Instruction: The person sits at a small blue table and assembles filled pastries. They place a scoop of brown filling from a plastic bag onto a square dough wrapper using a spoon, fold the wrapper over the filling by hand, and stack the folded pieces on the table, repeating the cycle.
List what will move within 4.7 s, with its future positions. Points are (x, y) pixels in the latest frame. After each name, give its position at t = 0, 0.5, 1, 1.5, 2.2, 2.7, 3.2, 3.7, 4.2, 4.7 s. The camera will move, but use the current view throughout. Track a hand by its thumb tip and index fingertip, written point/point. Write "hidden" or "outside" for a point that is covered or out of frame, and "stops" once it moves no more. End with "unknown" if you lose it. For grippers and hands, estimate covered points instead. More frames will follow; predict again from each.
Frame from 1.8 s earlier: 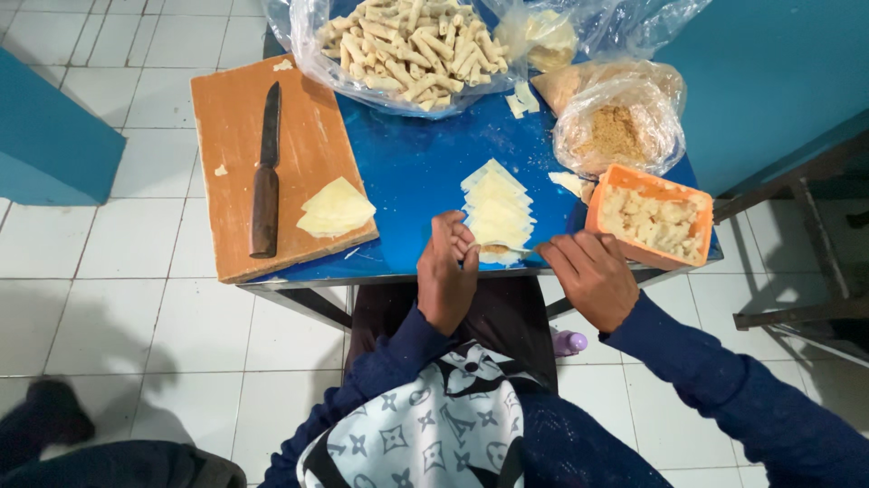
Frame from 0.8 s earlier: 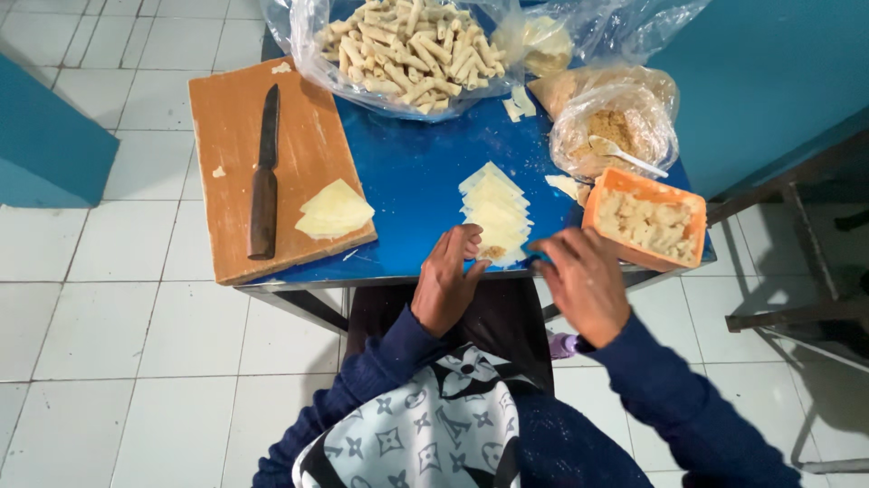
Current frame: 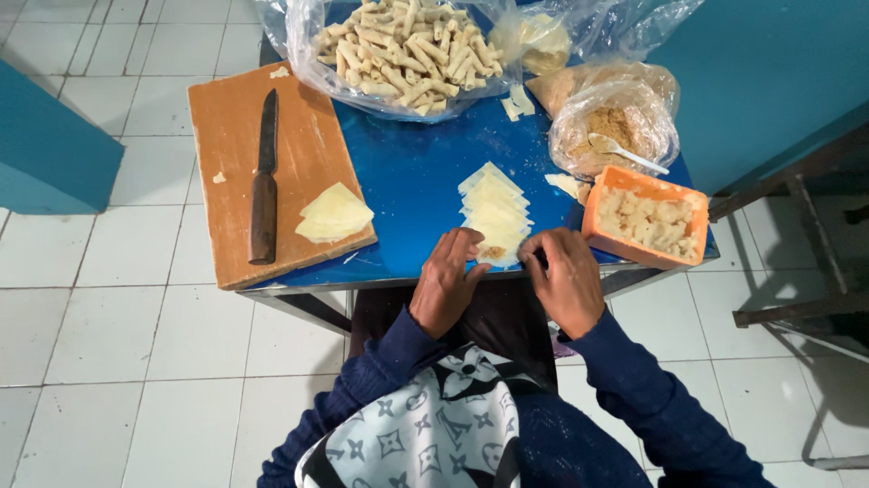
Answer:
pale yellow dough wrapper: (494, 244) (496, 245) (496, 243) (495, 238) (494, 238) (494, 240) (493, 239) (493, 232) (492, 227) (495, 220)
left hand: (486, 271)/(481, 239) (490, 273)/(485, 240) (491, 273)/(487, 244) (489, 253)/(486, 246) (486, 234)/(487, 235) (489, 241)/(485, 238) (487, 247)/(484, 235) (485, 234)/(482, 232) (477, 266)/(490, 240) (497, 278)/(498, 241)
right hand: (529, 254)/(530, 249) (523, 263)/(519, 244) (515, 261)/(513, 250) (508, 245)/(503, 238) (495, 254)/(498, 243) (501, 246)/(496, 237) (499, 243)/(499, 236) (502, 240)/(501, 230) (509, 238)/(492, 217) (493, 227)/(484, 217)

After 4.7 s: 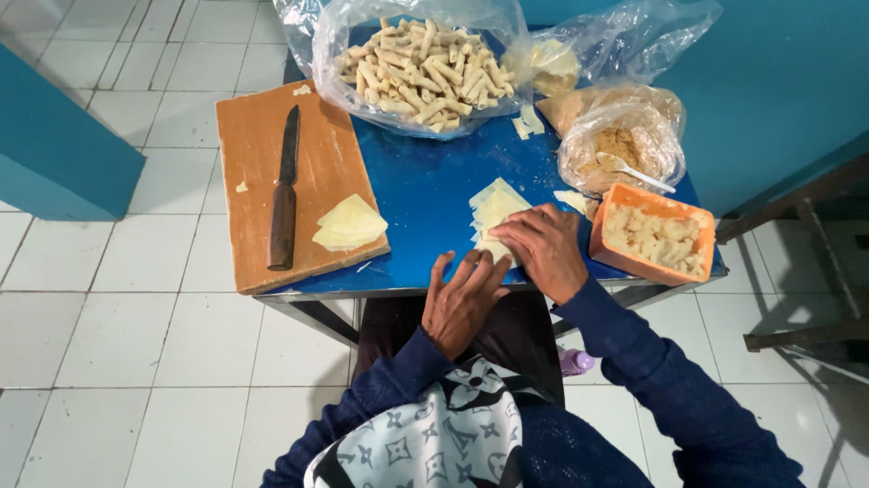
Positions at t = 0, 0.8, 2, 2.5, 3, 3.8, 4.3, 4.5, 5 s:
white plastic spoon: (631, 172) (631, 172) (622, 171) (616, 167) (521, 235) (526, 246) (621, 164) (626, 171) (626, 171)
left hand: (504, 292)/(507, 256) (511, 296)/(514, 262) (481, 261)/(480, 251) (484, 261)/(474, 255) (483, 261)/(475, 252) (487, 263)/(483, 250) (494, 273)/(491, 246) stops
right hand: (502, 242)/(493, 232) (629, 108)/(623, 106) (649, 168)/(645, 165) (643, 171)/(635, 166) (552, 225)/(550, 224) (560, 247)/(557, 243) (599, 208)/(581, 194) (545, 258)/(539, 241) (531, 259)/(525, 248)

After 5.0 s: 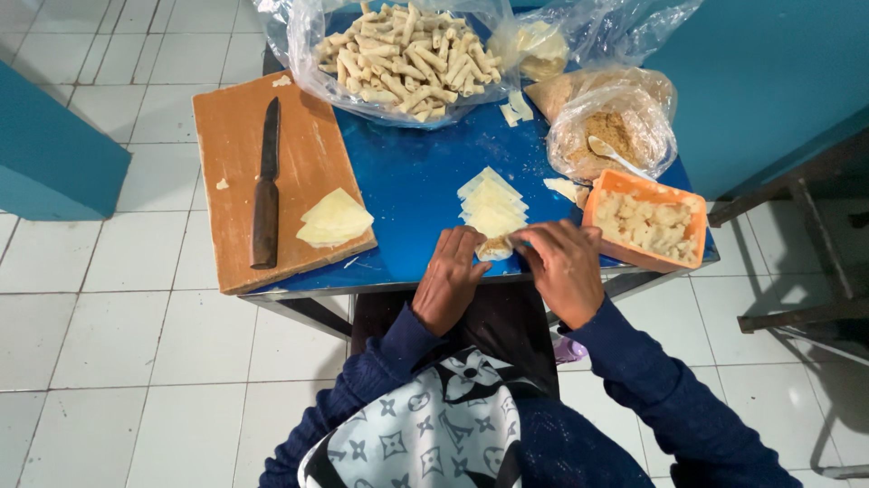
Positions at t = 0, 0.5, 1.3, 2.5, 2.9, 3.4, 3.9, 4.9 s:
pale yellow dough wrapper: (496, 239) (493, 239) (492, 239) (491, 233) (490, 231) (489, 229) (490, 214) hidden
left hand: (489, 268)/(482, 241) (492, 270)/(487, 241) (490, 256)/(487, 241) (486, 244)/(486, 233) (484, 238)/(484, 228) (485, 248)/(478, 224) (497, 275)/(494, 237) (502, 285)/(509, 241)
right hand: (524, 248)/(517, 238) (515, 249)/(509, 243) (498, 247)/(498, 235) (497, 238)/(497, 230) (496, 240)/(501, 233) (519, 243)/(498, 220) (505, 215)/(483, 181) (623, 158)/(633, 163)

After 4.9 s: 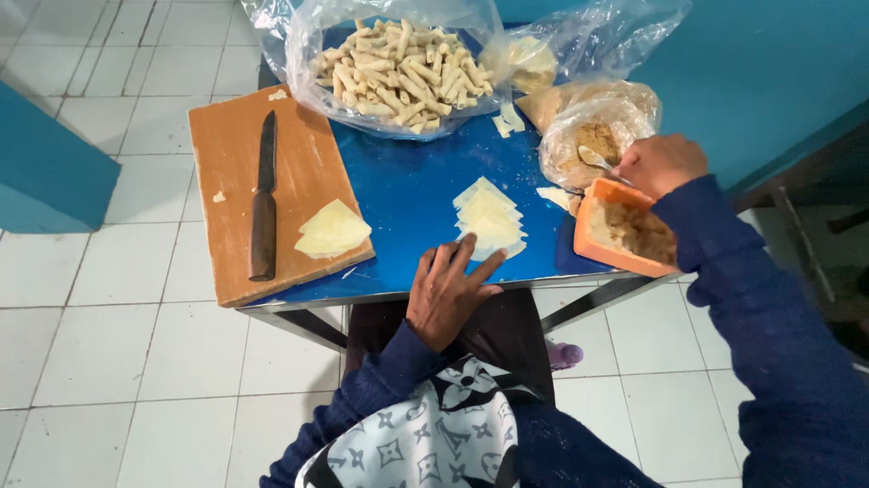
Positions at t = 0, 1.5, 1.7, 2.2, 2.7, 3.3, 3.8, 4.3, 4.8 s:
white plastic spoon: (604, 165) (514, 226) (511, 234) (514, 241) (624, 148) (616, 160) stops
left hand: (496, 292)/(502, 249) (472, 252)/(456, 241) (471, 250)/(460, 240) (473, 248)/(466, 243) (483, 247)/(479, 231) (496, 260)/(487, 232) (497, 264)/(489, 233) (498, 266)/(491, 241) (483, 240)/(487, 234)
right hand: (611, 167)/(621, 172) (533, 220)/(535, 219) (531, 229)/(532, 226) (542, 249)/(538, 240) (648, 150)/(646, 151) (536, 251)/(530, 239) (523, 254)/(520, 223) (511, 249)/(504, 239) (504, 239)/(497, 233)

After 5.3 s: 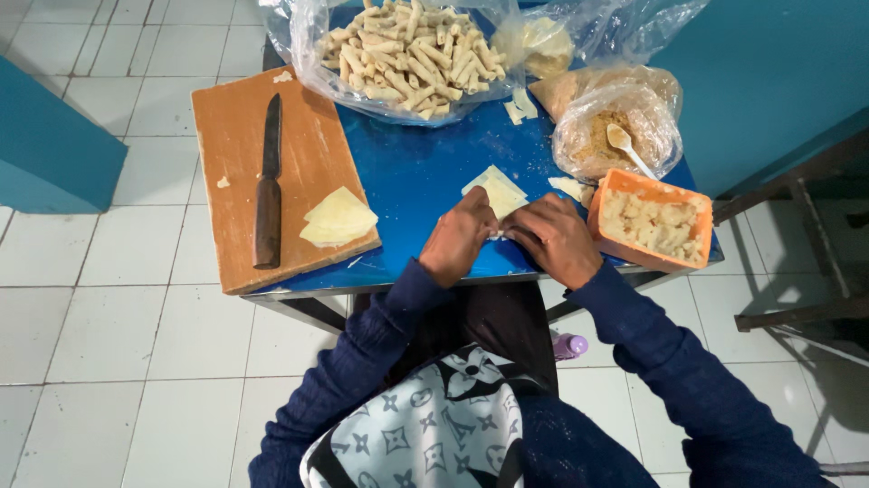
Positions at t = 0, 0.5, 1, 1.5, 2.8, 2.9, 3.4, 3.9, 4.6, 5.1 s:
white plastic spoon: (630, 149) (630, 149) (630, 149) (630, 149) (625, 150) (622, 151) (618, 154) (615, 152) (527, 196) (520, 209)
pale yellow dough wrapper: (498, 228) (498, 223) (497, 221) (493, 205) hidden hidden hidden hidden hidden hidden
left hand: (489, 230)/(490, 228) (489, 222)/(490, 219) (492, 223)/(488, 220) (500, 263)/(500, 224) (488, 242)/(474, 218) (483, 238)/(466, 223) (479, 230)/(472, 222) (483, 227)/(476, 212) (479, 228)/(469, 201) (482, 223)/(472, 197)
right hand: (509, 234)/(507, 226) (506, 227)/(506, 219) (515, 233)/(505, 214) (516, 212)/(491, 182) (626, 156)/(639, 159) (630, 156)/(632, 158) (633, 151)/(630, 154) (626, 147)/(624, 147) (549, 190)/(545, 187) (543, 207)/(541, 205)

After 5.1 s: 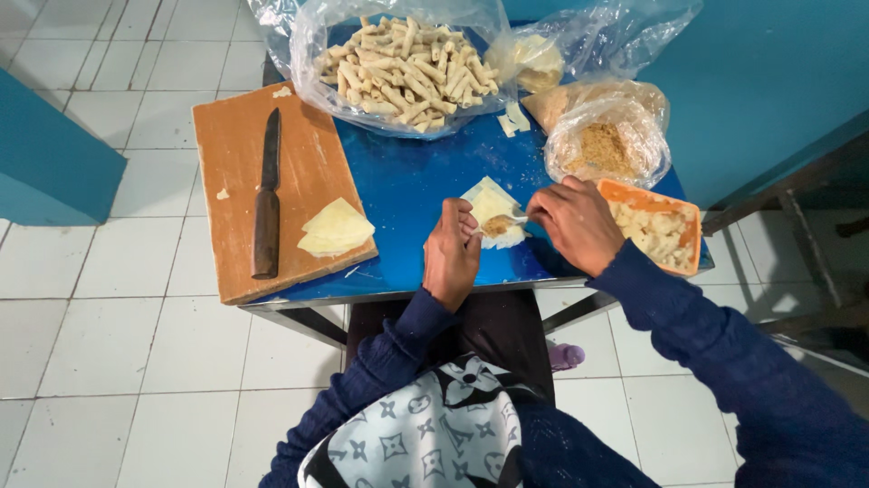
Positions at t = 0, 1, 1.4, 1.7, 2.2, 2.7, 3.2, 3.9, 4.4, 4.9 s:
white plastic spoon: (515, 220) (609, 153) (614, 161) stops
left hand: (478, 233)/(468, 208) (482, 232)/(476, 211) (485, 238)/(477, 214) (486, 238)/(477, 215) (484, 241)/(477, 216) (491, 246)/(480, 220) (494, 250)/(484, 222) (483, 228)/(483, 227) (486, 237)/(487, 226) (484, 226)/(485, 218)
right hand: (537, 217)/(535, 215) (620, 159)/(613, 158) (505, 245)/(508, 238) (507, 236)/(509, 233) (532, 267)/(507, 236) (524, 235)/(529, 229) (525, 249)/(509, 228) (505, 221)/(514, 221) (497, 231)/(498, 223) (497, 225)/(498, 219)

